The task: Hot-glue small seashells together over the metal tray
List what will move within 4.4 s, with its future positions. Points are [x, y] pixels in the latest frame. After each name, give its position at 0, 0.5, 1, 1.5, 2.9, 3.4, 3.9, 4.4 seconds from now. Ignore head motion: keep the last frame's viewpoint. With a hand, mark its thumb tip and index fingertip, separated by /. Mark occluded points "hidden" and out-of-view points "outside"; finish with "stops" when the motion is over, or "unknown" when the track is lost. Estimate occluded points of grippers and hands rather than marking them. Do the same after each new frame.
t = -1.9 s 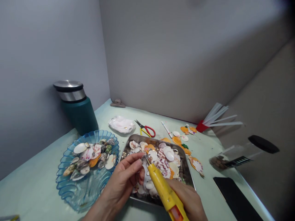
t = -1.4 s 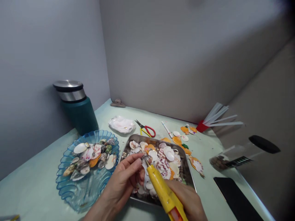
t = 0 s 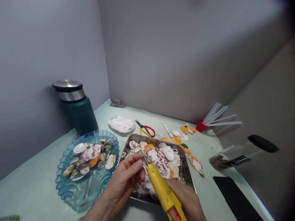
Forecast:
left hand: [144, 160]/[145, 157] [142, 159]/[144, 156] [141, 159]/[144, 156] [140, 158]/[143, 156] [143, 161]/[144, 157] [141, 159]/[143, 157] [142, 159]/[143, 155] [142, 159]/[139, 153]
right hand: [169, 212]/[159, 185] [166, 208]/[159, 185] [166, 210]/[159, 185] [168, 206]/[161, 185] stops

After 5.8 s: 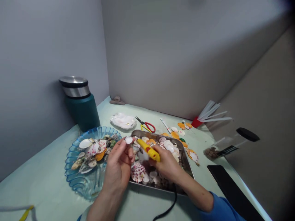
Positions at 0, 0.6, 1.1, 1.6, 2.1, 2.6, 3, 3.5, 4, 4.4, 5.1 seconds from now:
yellow hot glue gun: [149, 150] [169, 142] [175, 145] [171, 152] [168, 154] [166, 156] [165, 157] [166, 156] [166, 153] [172, 151] [180, 159]
small white seashell: [129, 140] [154, 155] [155, 156] [155, 156] [155, 155] [155, 156] [155, 156] [155, 156] [155, 156] [155, 155] [148, 150]
left hand: [127, 141]/[128, 139] [155, 155]/[153, 154] [156, 156]/[153, 156] [156, 157]/[153, 156] [156, 156]/[154, 156] [157, 157]/[154, 157] [157, 156]/[154, 157] [160, 159]/[154, 159] [160, 158]/[154, 158] [156, 155]/[153, 156] [148, 148]/[148, 149]
right hand: [151, 162]/[149, 156] [160, 153]/[158, 151] [161, 152]/[164, 147] [159, 154]/[161, 150] [160, 157]/[160, 152] [159, 158]/[159, 153] [159, 158]/[159, 153] [160, 158]/[159, 155] [159, 157]/[158, 153] [160, 155]/[159, 151] [169, 164]/[169, 164]

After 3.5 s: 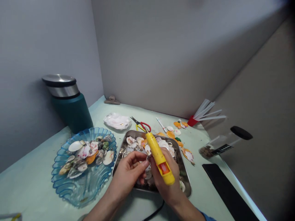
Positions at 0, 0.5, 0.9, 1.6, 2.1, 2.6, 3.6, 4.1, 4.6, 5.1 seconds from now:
yellow hot glue gun: [159, 157] [159, 155] [165, 152] [173, 161] [163, 174] stops
small white seashell: [148, 158] [147, 158] [148, 157] [141, 152] [138, 150] [139, 151] [138, 149] stops
left hand: [153, 161]/[147, 161] [152, 160]/[147, 160] [148, 157]/[146, 158] [140, 150]/[141, 150] [137, 147]/[139, 148] [138, 149]/[138, 149] [137, 149]/[137, 146] [138, 150]/[137, 148] [137, 148]/[137, 148] [134, 146]/[137, 144]
right hand: [153, 160]/[151, 157] [152, 159]/[151, 155] [153, 157]/[152, 152] [162, 166]/[162, 165] [159, 178]/[158, 173] [158, 175]/[156, 171] [160, 176]/[158, 169] [164, 180]/[159, 169] [161, 176]/[159, 168] [159, 174]/[157, 170]

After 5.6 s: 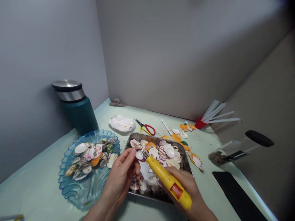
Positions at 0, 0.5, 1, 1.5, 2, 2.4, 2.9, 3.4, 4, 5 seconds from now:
left hand: [136, 150]/[140, 150] [139, 152]/[140, 150] [140, 154]/[142, 148] [142, 156]/[141, 149] [141, 155]/[139, 149] [141, 156]/[140, 150] [142, 157]/[141, 149] [141, 156]/[142, 150] [140, 155]/[141, 149] [138, 155]/[139, 150]
right hand: [163, 184]/[161, 178] [164, 185]/[162, 178] [164, 185]/[162, 178] [167, 188]/[163, 180] [169, 187]/[164, 180] [170, 190]/[165, 183] [164, 185]/[162, 180] [163, 183]/[161, 178] [164, 184]/[162, 181] [160, 185]/[162, 186]

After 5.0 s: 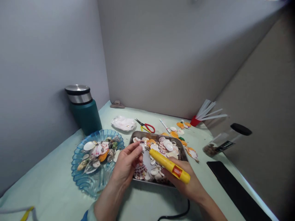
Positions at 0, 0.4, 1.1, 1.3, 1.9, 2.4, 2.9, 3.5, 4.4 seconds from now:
yellow hot glue gun: [169, 165] [167, 168] [162, 170] [160, 169] [159, 165] [161, 167] [159, 167] [161, 167] [169, 160]
small white seashell: [142, 147] [142, 150] [142, 147] [140, 146] [136, 146] [137, 146] [136, 146] [136, 146] [138, 149]
left hand: [144, 146]/[143, 143] [143, 150]/[142, 145] [144, 149]/[144, 144] [141, 147]/[142, 143] [138, 145]/[138, 142] [137, 147]/[138, 144] [137, 146]/[137, 144] [136, 146]/[137, 143] [137, 148]/[138, 153]
right hand: [162, 170]/[164, 171] [161, 173]/[166, 177] [157, 175]/[160, 178] [154, 174]/[157, 176] [151, 171]/[152, 166] [151, 172]/[153, 167] [150, 172]/[151, 168] [151, 172]/[152, 168] [161, 174]/[161, 171]

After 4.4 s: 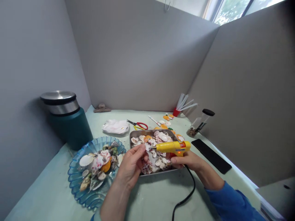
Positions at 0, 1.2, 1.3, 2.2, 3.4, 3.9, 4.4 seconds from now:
yellow hot glue gun: [172, 148] [175, 141] stops
small white seashell: [147, 147] [158, 141] [157, 141] [157, 143] [154, 143] stops
left hand: [147, 145]/[148, 150] [158, 141]/[156, 138] [158, 141]/[155, 138] [158, 143]/[154, 141] [155, 141]/[153, 141] stops
right hand: [171, 161]/[168, 159] [176, 151]/[172, 152] [176, 151]/[172, 152] [177, 153]/[170, 150] [174, 154]/[169, 151] stops

